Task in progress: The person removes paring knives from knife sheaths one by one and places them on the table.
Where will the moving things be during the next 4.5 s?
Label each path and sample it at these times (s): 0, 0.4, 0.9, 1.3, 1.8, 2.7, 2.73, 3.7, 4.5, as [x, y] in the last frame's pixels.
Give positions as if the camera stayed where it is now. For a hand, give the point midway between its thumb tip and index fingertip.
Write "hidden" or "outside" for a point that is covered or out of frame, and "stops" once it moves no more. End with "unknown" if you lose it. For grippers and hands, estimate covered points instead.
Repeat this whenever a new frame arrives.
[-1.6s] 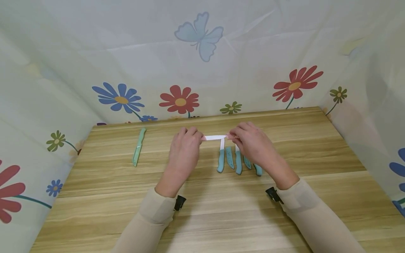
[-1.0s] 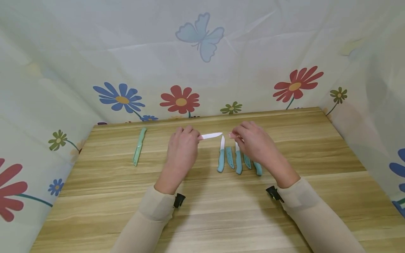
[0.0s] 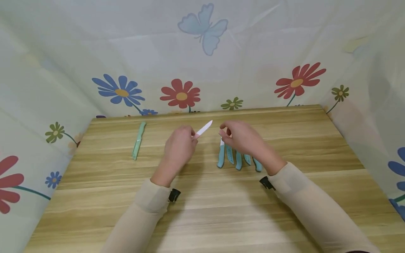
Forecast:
pink-handled paring knife: [196, 136] [195, 137] [198, 142] [195, 142] [202, 143] [204, 142] [204, 143] [204, 150] [203, 139]
pink knife sheath: [225, 134] [217, 136] [215, 151] [215, 151] [213, 155] [212, 158] [212, 158] [212, 157] [210, 154]
left hand: [193, 138] [193, 140] [193, 141] [191, 145] [195, 147] [198, 149] [198, 149] [196, 146] [178, 137]
right hand: [215, 132] [211, 135] [209, 137] [208, 138] [209, 149] [209, 154] [209, 154] [208, 146] [201, 144]

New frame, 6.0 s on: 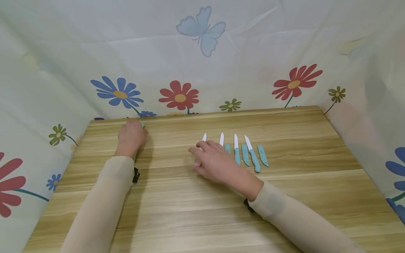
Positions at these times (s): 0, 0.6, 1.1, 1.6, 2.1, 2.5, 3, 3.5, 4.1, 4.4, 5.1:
green-handled paring knife: [143, 126] [144, 126] [143, 141] [152, 143] [154, 143] [154, 143] [158, 135] [165, 129] [177, 128] [181, 130] [196, 133]
green knife sheath: hidden hidden [148, 153] [162, 153] [164, 151] [165, 149] [170, 142] [180, 138] [192, 136] [198, 136] [214, 137]
left hand: [139, 130] [139, 130] [139, 134] [146, 138] [148, 138] [149, 138] [154, 131] [158, 121] [169, 122] [173, 124] [185, 130]
right hand: [188, 158] [180, 156] [174, 151] [170, 152] [167, 156] [168, 152] [174, 147] [181, 143] [191, 139] [197, 138] [213, 138]

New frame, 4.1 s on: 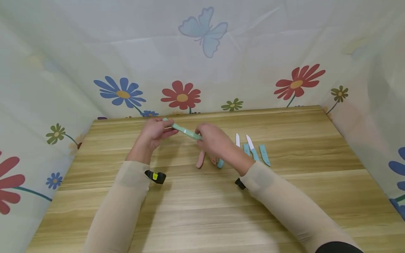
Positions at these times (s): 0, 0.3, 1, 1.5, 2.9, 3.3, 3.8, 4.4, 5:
green-handled paring knife: [179, 128] [184, 130] [198, 133] [205, 136] [208, 136] [209, 137] [210, 137] stops
green knife sheath: [194, 136] [200, 136] [215, 137] [223, 137] [226, 136] stops
left hand: [171, 122] [175, 124] [187, 129] [195, 133] [193, 128] [193, 125] [204, 135] [205, 138] [205, 139]
right hand: [193, 139] [199, 138] [214, 138] [220, 138] stops

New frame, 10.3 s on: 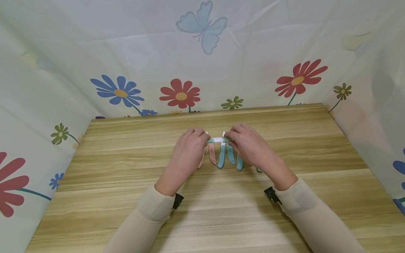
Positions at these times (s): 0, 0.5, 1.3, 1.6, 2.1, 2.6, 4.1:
green-handled paring knife: [214, 140] [212, 139] [211, 139] [210, 138] [209, 137] [208, 137] [191, 131]
left hand: [203, 140] [202, 140] [200, 139] [198, 139] [198, 139] [196, 137] [183, 136]

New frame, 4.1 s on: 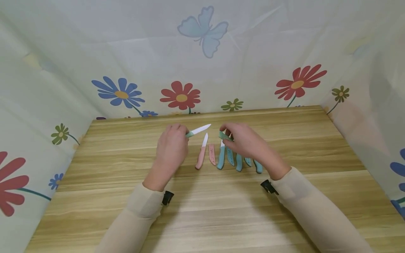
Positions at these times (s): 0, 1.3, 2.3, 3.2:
green-handled paring knife: [192, 133] [181, 140] [183, 142] [185, 143]
green knife sheath: [225, 136] [196, 153] [192, 158] [193, 159]
left hand: [184, 137] [175, 147] [178, 149] [179, 149]
right hand: [217, 136] [190, 145] [188, 151] [189, 149]

